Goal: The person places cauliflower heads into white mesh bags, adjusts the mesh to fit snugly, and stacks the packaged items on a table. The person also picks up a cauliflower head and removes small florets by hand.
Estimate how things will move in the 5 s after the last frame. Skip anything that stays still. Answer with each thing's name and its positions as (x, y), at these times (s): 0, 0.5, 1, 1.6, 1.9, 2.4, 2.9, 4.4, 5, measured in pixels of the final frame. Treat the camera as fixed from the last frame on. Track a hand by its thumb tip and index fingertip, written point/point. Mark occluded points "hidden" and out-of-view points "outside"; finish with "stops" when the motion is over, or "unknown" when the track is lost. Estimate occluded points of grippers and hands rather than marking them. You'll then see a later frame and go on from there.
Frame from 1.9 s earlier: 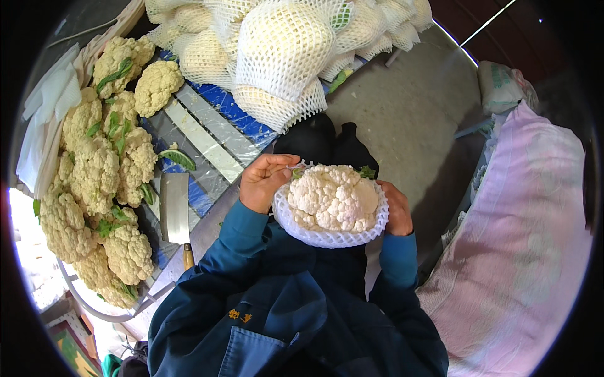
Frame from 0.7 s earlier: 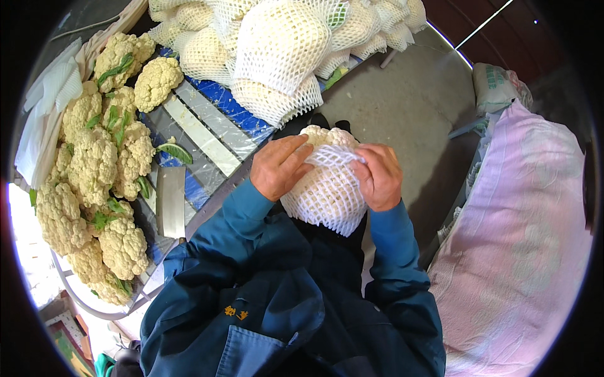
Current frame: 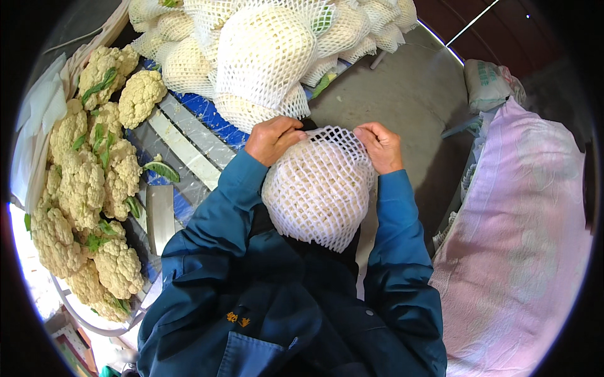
left hand: (302, 137)/(298, 126) (283, 141)/(284, 134) (280, 111)/(286, 115) (287, 100)/(295, 107) (276, 117)/(282, 109) (278, 141)/(286, 146) (291, 142)/(294, 139) (318, 194)/(306, 153) (323, 204)/(309, 161)
right hand: (354, 131)/(357, 129) (348, 116)/(353, 113) (379, 131)/(368, 134) (353, 108)/(361, 117) (363, 115)/(366, 118) (325, 171)/(330, 149) (331, 188)/(335, 169) (376, 189)/(369, 177) (337, 194)/(347, 171)

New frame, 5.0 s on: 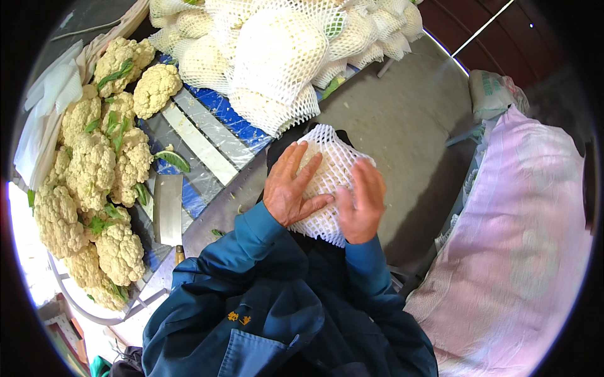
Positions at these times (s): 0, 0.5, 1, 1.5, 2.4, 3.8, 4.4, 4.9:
cauliflower head: (326, 187) (321, 186) (323, 187) (323, 182) (325, 181) (322, 163) (320, 172) (318, 177)
white foam mesh sleeve: (326, 185) (321, 184) (323, 186) (323, 181) (323, 181) (322, 163) (319, 179) (317, 184)
left hand: (330, 198)/(319, 156) (303, 186)/(284, 152) (309, 187)/(288, 152) (313, 188)/(290, 148) (307, 203)/(278, 151) (296, 197)/(289, 156) (294, 230)/(301, 183) (277, 217)/(293, 190)
right hand: (344, 187)/(354, 166) (334, 184)/(344, 164) (343, 181)/(367, 160) (343, 173)/(367, 156) (377, 170)/(380, 155) (350, 168)/(363, 156) (326, 236)/(330, 227) (347, 202)/(358, 187)

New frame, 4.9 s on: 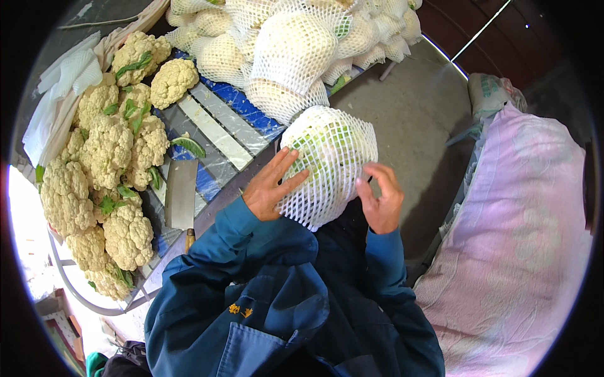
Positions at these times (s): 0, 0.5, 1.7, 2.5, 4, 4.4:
left hand: (289, 200)/(306, 172) (282, 197)/(301, 156) (280, 195)/(269, 183) (303, 164)/(286, 142) (257, 165)/(267, 162) (266, 147)/(278, 146)
right hand: (356, 182)/(365, 168) (336, 125)/(348, 107) (328, 113)/(340, 110) (330, 110)/(331, 116) (366, 136)/(366, 139) (359, 125)/(359, 116)

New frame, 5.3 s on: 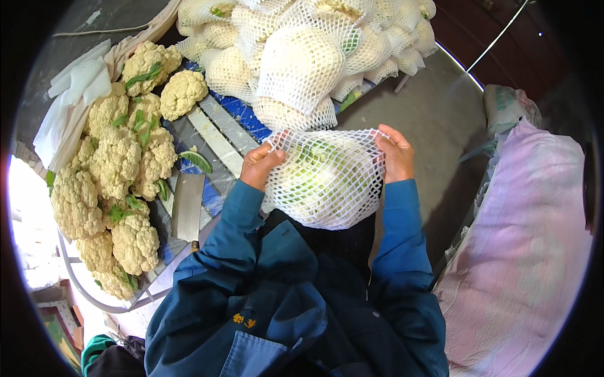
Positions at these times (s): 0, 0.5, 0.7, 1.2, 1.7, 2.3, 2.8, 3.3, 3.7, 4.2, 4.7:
white foam mesh sleeve: (326, 177) (326, 181) (324, 181) (321, 182) (325, 181) (327, 177) (323, 180) (322, 181) (331, 170) (334, 182) (328, 189)
left hand: (280, 152)/(284, 155) (280, 175)/(282, 159) (284, 184)/(281, 160) (292, 222)/(281, 187) (293, 210)/(304, 182) (297, 222)/(302, 187) (275, 169)/(263, 152) (282, 170)/(289, 160) (296, 178)/(290, 146) (291, 189)/(302, 174) (266, 196)/(269, 178)
right hand: (377, 136)/(378, 126) (382, 151)/(384, 140) (383, 160)/(386, 149) (359, 216)/(371, 205) (364, 216)/(369, 214) (375, 191)/(378, 188) (382, 195)/(394, 186) (367, 190)/(375, 179) (398, 180)/(385, 166) (402, 188)/(384, 171) (369, 196)/(379, 189)

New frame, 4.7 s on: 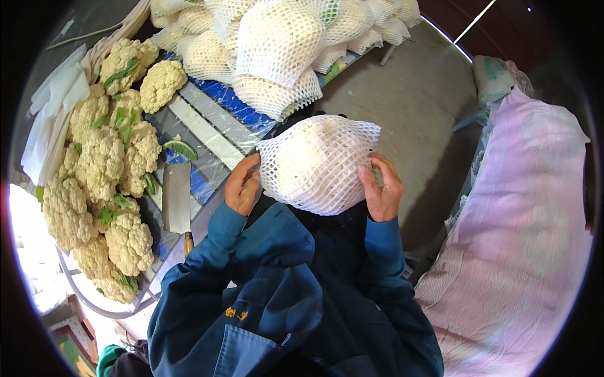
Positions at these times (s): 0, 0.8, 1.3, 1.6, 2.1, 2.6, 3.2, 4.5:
cauliflower head: (319, 164) (317, 165) (318, 168) (326, 171) (323, 173) (325, 174) (326, 172) (331, 175)
white foam mesh sleeve: (319, 164) (317, 165) (321, 169) (329, 172) (324, 172) (327, 172) (328, 170) (335, 173)
left hand: (255, 177)/(257, 158) (263, 171)/(261, 166) (281, 176)/(280, 160) (285, 176)/(286, 164) (265, 177)/(260, 159) (308, 156)/(303, 132) (310, 161)/(306, 124) (328, 174)/(332, 137)
right hand: (362, 168)/(372, 161) (359, 168)/(367, 149) (365, 162)/(368, 148) (383, 154)/(386, 144) (372, 153)/(375, 139) (360, 142)/(367, 127) (370, 131)/(374, 124) (366, 198)/(377, 193)

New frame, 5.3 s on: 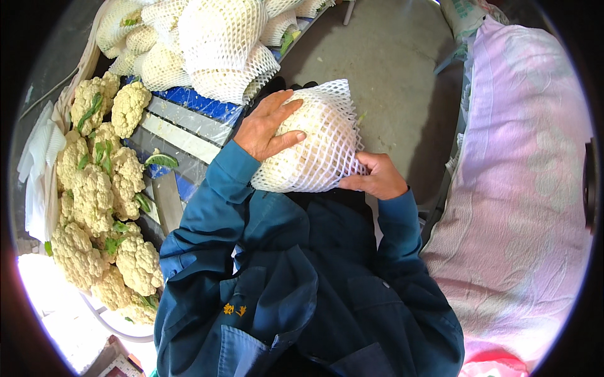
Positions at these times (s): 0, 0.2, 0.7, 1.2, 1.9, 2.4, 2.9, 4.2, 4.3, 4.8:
cauliflower head: (306, 142) (304, 143) (307, 143) (307, 144) (302, 132) (297, 134) stops
white foam mesh sleeve: (309, 139) (307, 141) (311, 140) (312, 140) (304, 125) (295, 133) (296, 131) (301, 131) (301, 130) (298, 134)
left hand: (301, 139)/(297, 102) (302, 140)/(298, 103) (304, 143)/(297, 105) (302, 146)/(296, 106) (271, 116)/(263, 102) (257, 147)/(252, 138) (290, 90)/(277, 72) (312, 72)/(302, 64) (312, 70)/(303, 62) (314, 93)/(294, 83)
right hand: (341, 182)/(346, 172) (342, 189)/(343, 178) (359, 147)/(362, 141) (369, 164)/(363, 164) (352, 130)/(352, 125) (330, 91)/(330, 94) (333, 100)/(339, 89) (321, 186)/(325, 155) (325, 183)/(324, 155) (343, 171)/(341, 148)

